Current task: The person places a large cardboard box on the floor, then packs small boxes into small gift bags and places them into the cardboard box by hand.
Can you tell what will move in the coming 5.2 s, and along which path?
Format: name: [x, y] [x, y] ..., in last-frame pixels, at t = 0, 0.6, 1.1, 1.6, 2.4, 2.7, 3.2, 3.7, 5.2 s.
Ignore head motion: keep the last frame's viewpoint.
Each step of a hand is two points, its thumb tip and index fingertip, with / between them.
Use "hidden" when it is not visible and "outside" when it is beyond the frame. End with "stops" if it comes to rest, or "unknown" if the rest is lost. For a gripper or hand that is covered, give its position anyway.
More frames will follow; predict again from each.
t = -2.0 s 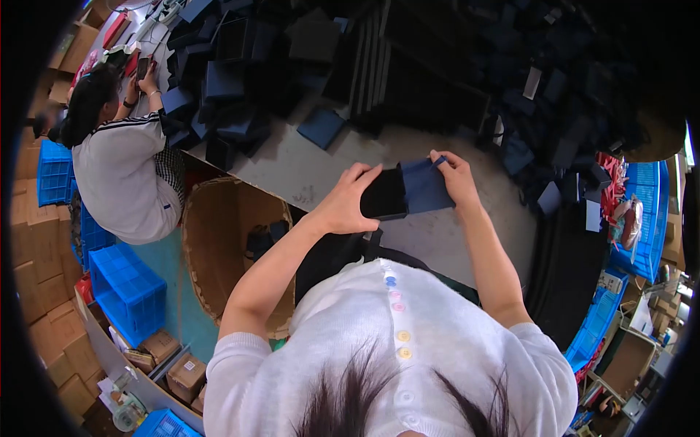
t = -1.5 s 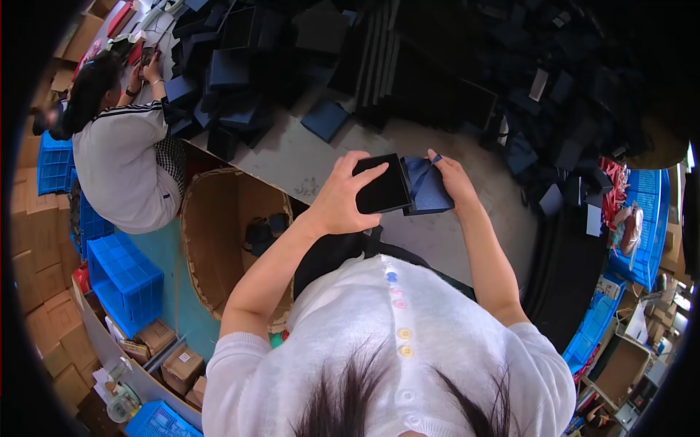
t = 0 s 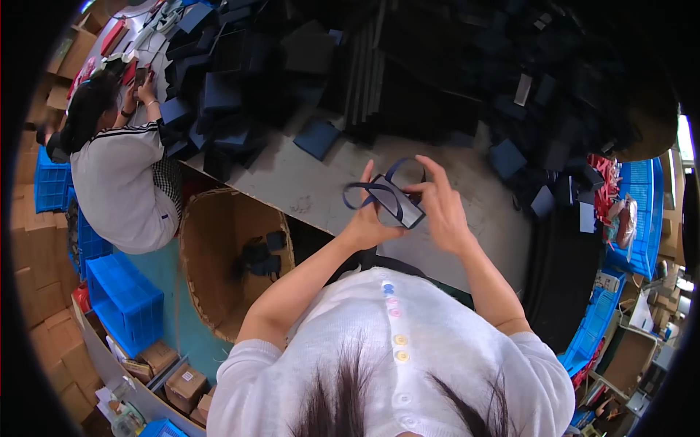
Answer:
navy gift bag: [396, 201] [434, 187] [441, 190] [427, 187] [413, 204] [356, 229] hidden hidden hidden
small black and navy box: [317, 139] [317, 139] [321, 178] [342, 177] [376, 206] hidden hidden hidden hidden
navy gift bag: [506, 158] [506, 158] [506, 158] [506, 158] [506, 158] [506, 158] [500, 161] [394, 208] [404, 180]
left hand: [408, 233]/[371, 162] [349, 167]/[325, 134] [329, 198]/[306, 160] [344, 200]/[329, 152] [376, 229]/[377, 177] [352, 225]/[355, 199] [356, 237]/[355, 204] [399, 236]/[401, 177] [307, 173]/[329, 171]
right hand: [411, 203]/[423, 160] [434, 167]/[452, 153] [448, 164]/[450, 173] [429, 161]/[440, 164] [416, 177]/[418, 183] [399, 197]/[398, 190] [495, 179]/[512, 150] [414, 187]/[404, 196] [419, 160]/[409, 161]

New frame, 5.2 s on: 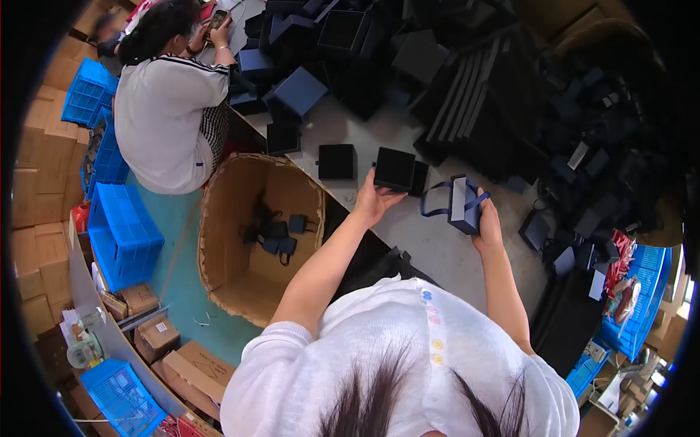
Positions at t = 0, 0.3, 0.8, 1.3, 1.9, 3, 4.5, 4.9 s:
navy gift bag: [465, 204] [478, 214] [481, 215] [461, 220] hidden hidden hidden hidden
small black box: [394, 169] [387, 172] [408, 167] [439, 217] hidden hidden hidden hidden
navy gift bag: [535, 229] [535, 229] [535, 229] [535, 229] [538, 221] [460, 225] [441, 240] hidden
left hand: [376, 168]/[394, 173] [368, 192]/[368, 157] [400, 191]/[420, 148] [430, 239]/[451, 191] [321, 213]/[323, 196] [469, 260]/[462, 194] [442, 228]/[447, 214] [332, 227]/[328, 204]
right hand: [484, 190]/[474, 189] [498, 205]/[488, 198] [500, 207]/[497, 202] [475, 207]/[476, 200] [525, 230]/[552, 210] [492, 198]/[484, 190] [453, 261]/[460, 228] [551, 262]/[575, 237]

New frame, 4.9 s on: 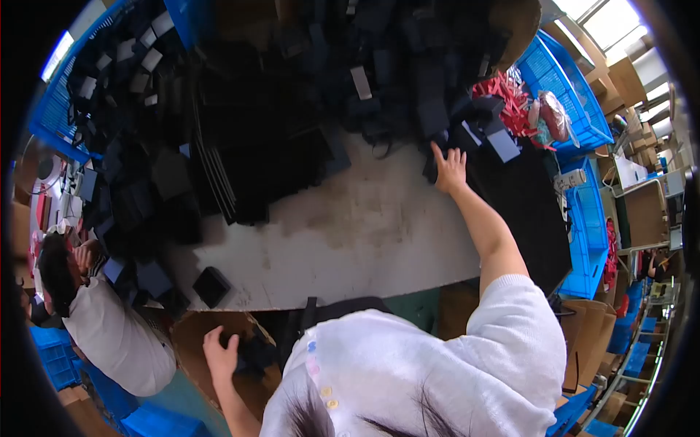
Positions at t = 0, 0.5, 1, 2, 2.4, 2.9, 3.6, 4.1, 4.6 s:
small black box: [211, 286] [211, 286] [211, 286] [269, 283] [277, 286] hidden hidden hidden hidden
navy gift bag: [434, 166] [301, 257] [275, 271] [295, 258] [301, 262] [277, 307] hidden hidden hidden
navy gift bag: [503, 144] [503, 144] [503, 144] [503, 144] [503, 144] [503, 144] [497, 138] [321, 265] [257, 278]
left hand: [238, 339]/[223, 327] [325, 280]/[282, 238] [300, 289]/[249, 261] [281, 302]/[253, 262] [252, 266]/[264, 268] [267, 289]/[267, 281] [266, 305]/[259, 292] [309, 278]/[335, 245] [299, 281]/[249, 258]
right hand: [441, 180]/[437, 141] [305, 246]/[304, 227] [275, 234]/[268, 238] [294, 240]/[288, 228] [305, 244]/[298, 230] [321, 268]/[315, 233] [492, 160]/[515, 135] [361, 275]/[317, 234] [245, 242]/[230, 241]

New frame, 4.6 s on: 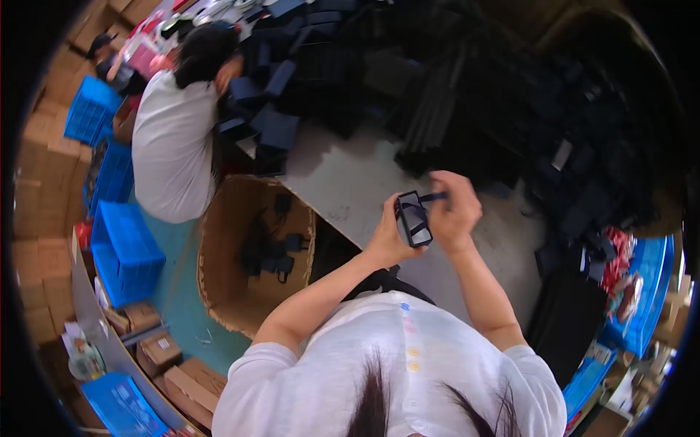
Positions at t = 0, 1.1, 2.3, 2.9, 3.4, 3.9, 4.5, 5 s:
navy gift bag: [413, 219] [446, 219] [450, 228] [423, 242] hidden hidden hidden hidden
small black box: hidden [365, 208] [414, 225] hidden hidden hidden hidden hidden
navy gift bag: [549, 260] [549, 260] [549, 260] [549, 260] [546, 251] [445, 242] [406, 220] [429, 194]
left hand: [427, 248]/[405, 194] [340, 199]/[325, 186] [403, 249]/[417, 203] [428, 236]/[432, 208] [338, 243]/[335, 224] [434, 239]/[452, 233] [415, 250]/[390, 191] [301, 182]/[290, 148]
right hand: [446, 188]/[439, 176] [466, 197]/[463, 198] [467, 200]/[463, 202] [427, 233]/[436, 220] [537, 262]/[554, 241] [459, 272]/[446, 264] [444, 190]/[439, 180] [444, 178]/[432, 176]

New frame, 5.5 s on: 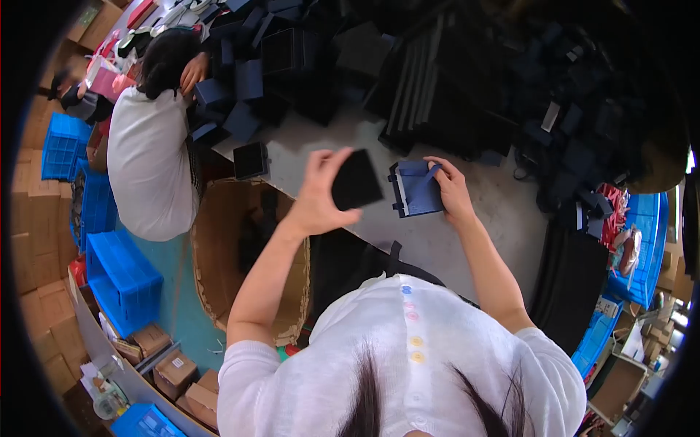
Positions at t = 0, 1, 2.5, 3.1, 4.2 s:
navy gift bag: [419, 188] [422, 206] hidden hidden hidden
small black box: [357, 180] [387, 209] hidden hidden hidden
navy gift bag: hidden hidden [402, 222] [404, 192] [435, 211]
small black box: [250, 161] [250, 161] [250, 161] [250, 161] [413, 215]
left hand: [357, 210]/[353, 151] [404, 218]/[390, 165] [409, 241]/[394, 184] [391, 223]/[361, 165] [410, 236]/[416, 178]
right hand: [432, 164]/[427, 160] [432, 182]/[429, 175] [446, 243]/[432, 189] [411, 170]/[398, 175] [448, 182]/[441, 185]

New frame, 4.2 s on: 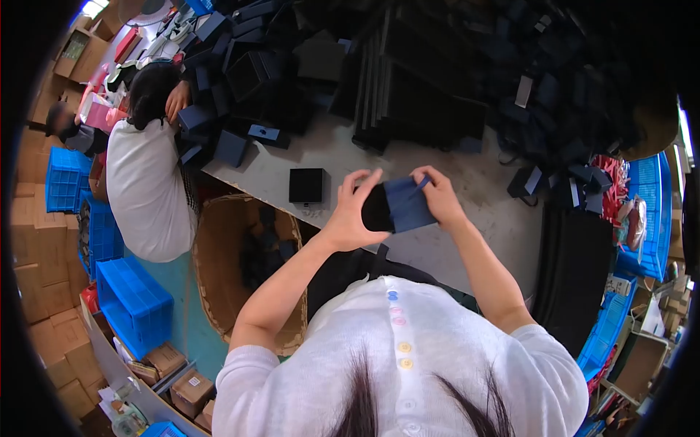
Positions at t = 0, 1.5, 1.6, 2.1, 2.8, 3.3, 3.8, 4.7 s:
small black box: [306, 186] [306, 186] [306, 186] [305, 184] [353, 219] hidden hidden hidden
navy gift bag: [526, 182] [390, 219] [388, 215] [415, 184] [394, 210] hidden hidden hidden
navy gift bag: hidden hidden hidden hidden hidden [548, 175] [461, 192] [370, 208]
left hand: [383, 231]/[381, 173] [396, 241]/[389, 192] [399, 240]/[372, 190] [324, 197]/[285, 183] [369, 218]/[343, 172] [270, 244]/[259, 227] [428, 235]/[432, 210] [381, 213]/[377, 191]
right hand: [419, 174]/[414, 178] [391, 200]/[382, 180] [402, 179]/[397, 173] [416, 163]/[410, 165] [406, 189]/[401, 188] [545, 169]/[569, 180] [486, 203]/[480, 182] [376, 193]/[361, 183]

